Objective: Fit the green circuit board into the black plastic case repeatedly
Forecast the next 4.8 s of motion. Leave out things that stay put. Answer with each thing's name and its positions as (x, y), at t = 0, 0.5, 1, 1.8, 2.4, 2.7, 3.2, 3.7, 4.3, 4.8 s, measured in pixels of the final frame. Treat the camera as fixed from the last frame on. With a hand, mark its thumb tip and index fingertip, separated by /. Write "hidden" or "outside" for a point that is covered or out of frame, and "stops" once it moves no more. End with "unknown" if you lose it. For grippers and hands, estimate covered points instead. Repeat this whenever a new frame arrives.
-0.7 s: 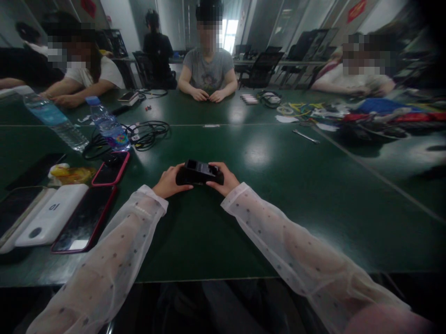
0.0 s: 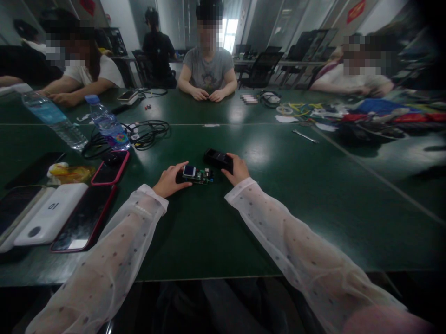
black plastic case: (219, 160) (218, 160) (218, 160) (200, 168) (196, 173) stops
right hand: (224, 170)/(226, 154) (224, 170)/(226, 153) (224, 170)/(226, 153) (207, 179)/(208, 159) (208, 184)/(205, 165) stops

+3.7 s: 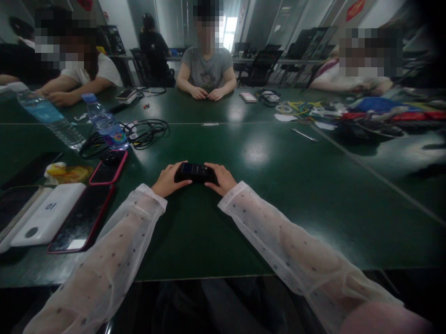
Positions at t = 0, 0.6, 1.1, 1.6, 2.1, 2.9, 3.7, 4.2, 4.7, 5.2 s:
black plastic case: (195, 173) (196, 173) (196, 173) (217, 151) (215, 161) (215, 161) (215, 161) (218, 153) (201, 170) (197, 174)
right hand: (207, 183)/(204, 164) (207, 183)/(204, 164) (207, 183)/(205, 165) (219, 164)/(227, 148) (220, 170)/(222, 154) (220, 170)/(222, 154) (220, 170)/(223, 154) (220, 165)/(228, 150) (207, 180)/(207, 161) (208, 184)/(204, 165)

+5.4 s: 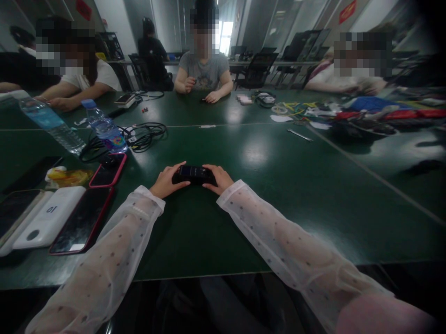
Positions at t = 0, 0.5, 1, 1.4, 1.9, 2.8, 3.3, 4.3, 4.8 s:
black plastic case: (194, 175) (194, 175) (193, 174) (195, 174) (219, 151) (213, 160) stops
right hand: (205, 185)/(202, 166) (204, 185)/(201, 166) (205, 184)/(202, 166) (204, 184)/(203, 167) (222, 162)/(229, 146) (220, 169)/(220, 153) stops

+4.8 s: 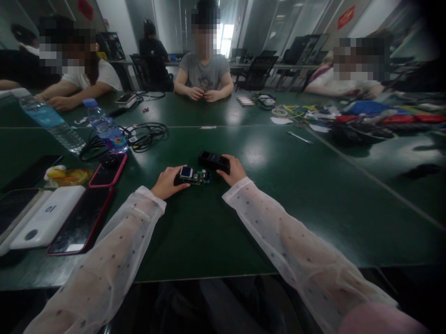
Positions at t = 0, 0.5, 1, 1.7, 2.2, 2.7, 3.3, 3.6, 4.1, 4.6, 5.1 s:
black plastic case: (214, 161) (198, 173) (195, 176) (194, 176) (194, 176) (194, 176) (203, 166) (219, 154) (218, 160) stops
right hand: (218, 171)/(221, 156) (205, 184)/(204, 165) (205, 186)/(202, 168) (205, 186)/(202, 168) (205, 186)/(202, 168) (205, 186)/(202, 168) (208, 177)/(212, 161) (221, 165)/(228, 150) (223, 169)/(227, 155) stops

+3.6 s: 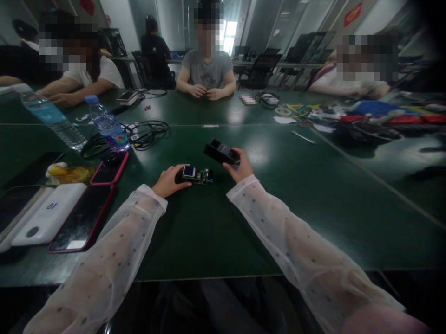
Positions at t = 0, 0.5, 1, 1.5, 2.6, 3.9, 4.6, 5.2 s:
black plastic case: (222, 153) (221, 159) (221, 159) (221, 159) (202, 167) (197, 173) stops
right hand: (224, 165)/(231, 149) (225, 169)/(230, 154) (225, 169)/(230, 153) (225, 169)/(229, 153) (209, 178)/(211, 159) (207, 185)/(205, 166) stops

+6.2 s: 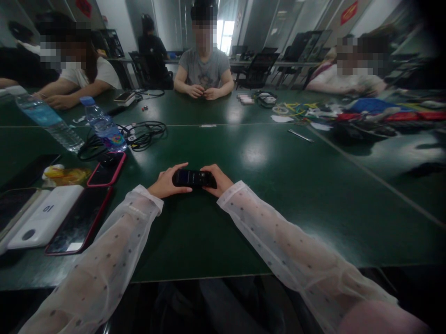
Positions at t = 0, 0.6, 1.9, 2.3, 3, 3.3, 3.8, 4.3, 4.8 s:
black plastic case: (194, 179) (195, 179) (195, 177) (194, 177) (197, 176) (197, 174) (199, 172) (213, 155) (217, 160)
left hand: (191, 190)/(187, 164) (192, 187)/(189, 166) (192, 185)/(189, 164) (191, 185)/(189, 163) (190, 178)/(188, 164) (181, 165)/(188, 165) (178, 162)/(186, 168) (180, 165)/(186, 168) (182, 168)/(187, 167)
right hand: (206, 187)/(201, 171) (201, 187)/(201, 171) (202, 189)/(203, 171) (202, 188)/(202, 171) (201, 186)/(203, 172) (201, 185)/(202, 171) (202, 181)/(204, 167) (217, 164)/(220, 153) (219, 166)/(223, 156)

